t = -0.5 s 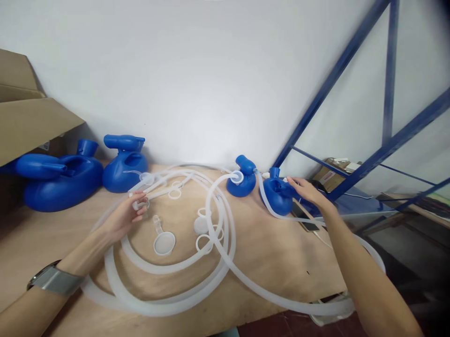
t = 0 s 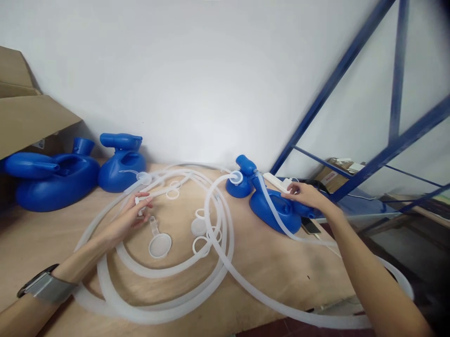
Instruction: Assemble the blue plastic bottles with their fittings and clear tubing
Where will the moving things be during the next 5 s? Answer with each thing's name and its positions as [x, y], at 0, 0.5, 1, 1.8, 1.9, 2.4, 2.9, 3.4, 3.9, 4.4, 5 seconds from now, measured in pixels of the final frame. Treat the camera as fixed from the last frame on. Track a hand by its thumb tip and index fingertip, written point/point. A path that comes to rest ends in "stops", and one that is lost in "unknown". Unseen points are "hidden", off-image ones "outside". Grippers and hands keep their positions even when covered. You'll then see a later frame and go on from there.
blue plastic bottle: [276, 211] [297, 188] [270, 248] [270, 256] [269, 258] [269, 256] [268, 251] [265, 241] [273, 247] [269, 223] [269, 223]
blue funnel cup: [304, 208] [340, 180] [304, 215] [305, 217] [303, 215] [300, 215] [305, 220] [301, 219] [283, 193] [225, 205] [222, 197]
white plastic ring: [141, 204] [140, 204] [186, 228] [248, 241] [249, 248] [250, 244] [251, 240] [243, 219] [249, 220] [249, 216] [250, 211]
white plastic ring: [202, 213] [202, 213] [202, 213] [202, 213] [202, 213] [202, 213] [202, 213] [202, 213] [202, 213] [202, 213] [194, 196]
left hand: [154, 196]/[150, 196] [158, 200]/[146, 193] [200, 231]/[191, 207] [257, 260]/[274, 226] [253, 268]/[284, 245] [261, 246]/[267, 220] [263, 245]/[261, 219] [251, 225]/[244, 214] [258, 230]/[251, 216] [181, 232]/[182, 230] [212, 217]/[214, 217]
right hand: [280, 194]/[285, 194] [307, 183]/[308, 179] [283, 236]/[270, 223] [272, 242]/[266, 232] [274, 241]/[268, 238] [277, 238]/[263, 232] [270, 237]/[256, 224] [290, 219]/[295, 204] [273, 193]/[287, 180] [219, 211]/[241, 174] [215, 206]/[224, 185]

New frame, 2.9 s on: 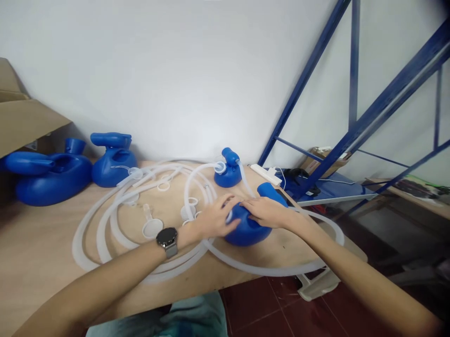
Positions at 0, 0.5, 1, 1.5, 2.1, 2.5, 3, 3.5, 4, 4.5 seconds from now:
blue plastic bottle: [246, 227] [245, 219] [250, 223] [248, 204] stops
blue funnel cup: [271, 195] [270, 196] [256, 175] [201, 177] [198, 179] [197, 184] [194, 188] [178, 215] [195, 186] [197, 186]
white plastic ring: [229, 215] [223, 200] [228, 201] [227, 197] [226, 192] [226, 189] stops
white plastic ring: [192, 201] [192, 201] [192, 201] [192, 201] [182, 186] [176, 175] [181, 182] [157, 213] [184, 177] [183, 182]
clear round lid with strap: [153, 227] [153, 227] [153, 227] [153, 227] [153, 227] [153, 227] [153, 227] [153, 227] [153, 227] [154, 237]
left hand: [239, 220]/[239, 199] [231, 206]/[226, 197] [236, 209]/[232, 199] [168, 213]/[170, 213] [197, 201]/[200, 202] [173, 176]/[177, 168] [178, 188]/[185, 171] [164, 157]/[193, 179] [167, 175]/[171, 178] [154, 236]/[167, 228]
right hand: [249, 215]/[237, 206] [265, 199]/[271, 186] [250, 178]/[263, 167] [196, 190]/[214, 159] [195, 189]/[204, 171] [196, 191]/[203, 176] [194, 198]/[200, 178] [180, 235]/[180, 217] [196, 190]/[207, 180] [199, 186]/[212, 177]

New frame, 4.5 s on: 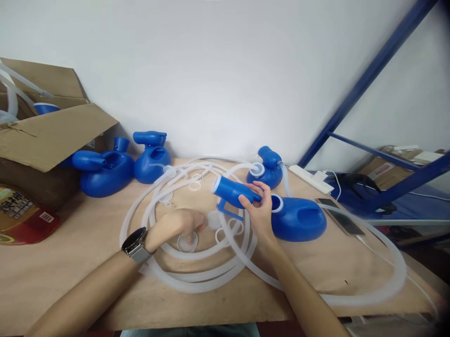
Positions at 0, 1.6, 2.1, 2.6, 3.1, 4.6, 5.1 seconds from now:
blue funnel cup: [236, 193] [238, 196] [235, 203] [234, 218] [204, 185] [210, 170] [185, 190]
white plastic ring: [217, 184] [217, 190] [214, 199] hidden hidden hidden hidden
clear round lid with strap: [187, 242] [208, 194] [211, 200] [216, 223] [192, 183] hidden hidden
left hand: [187, 240]/[199, 233] [204, 202]/[202, 203] [225, 202]/[234, 190] [227, 231]/[246, 212] [202, 178]/[205, 177] [206, 177]/[208, 177] [192, 170]/[186, 172]
right hand: [238, 195]/[252, 183] [240, 197]/[261, 180] [240, 202]/[252, 195] [243, 205]/[240, 200] [220, 217]/[219, 189] [215, 187]/[211, 184] [226, 176]/[224, 179]

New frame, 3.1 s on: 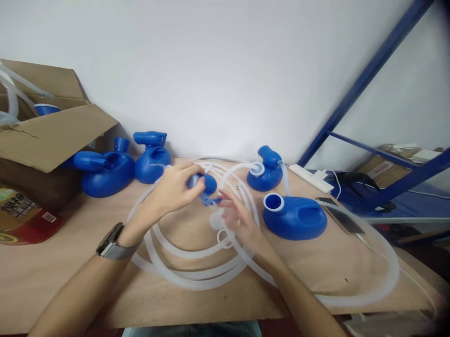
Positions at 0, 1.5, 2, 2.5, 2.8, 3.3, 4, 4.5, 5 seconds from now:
clear tubing with cap: [334, 301] [334, 301] [334, 301] [334, 294] [335, 283] [331, 288] stops
blue funnel cup: [205, 184] [210, 169] [186, 189] [201, 199] [202, 193] stops
clear round lid with strap: [193, 183] hidden hidden hidden [186, 193] [169, 195] stops
clear tubing with cap: [193, 285] [193, 285] [193, 285] [193, 285] [193, 285] [194, 282] [156, 268] [182, 276] [192, 279]
left hand: [203, 177]/[206, 176] [207, 176]/[208, 176] [193, 169]/[187, 171] [199, 187]/[193, 192] [193, 191]/[186, 185] [162, 202]/[163, 196] [124, 141]/[127, 128] unknown
right hand: [221, 216]/[219, 188] [216, 186]/[211, 183] [227, 175]/[224, 178] [248, 252]/[239, 244] [247, 235]/[239, 217] [247, 236]/[230, 227] [225, 254]/[223, 244] [235, 253]/[226, 248] [261, 265]/[246, 254]

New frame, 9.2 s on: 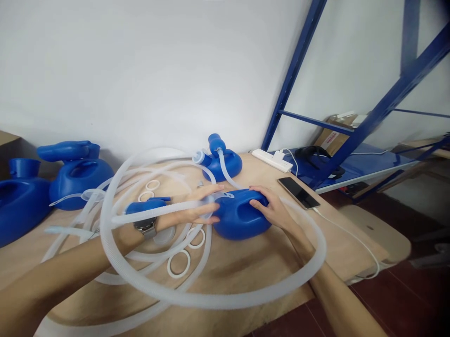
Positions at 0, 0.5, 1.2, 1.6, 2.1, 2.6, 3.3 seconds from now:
clear tubing with cap: [218, 301] [218, 302] [221, 305] [212, 317] [223, 287] [226, 278] [228, 296]
left hand: [216, 220]/[218, 210] [212, 223]/[224, 205] [214, 208]/[223, 185] [206, 208]/[210, 183] [205, 201]/[209, 183] [210, 198]/[206, 177] [208, 190]/[208, 177]
right hand: [248, 200]/[247, 192] [248, 201]/[247, 192] [251, 201]/[253, 194] [247, 202]/[250, 197] [248, 204]/[249, 198] [233, 209]/[240, 204] [239, 214]/[235, 206]

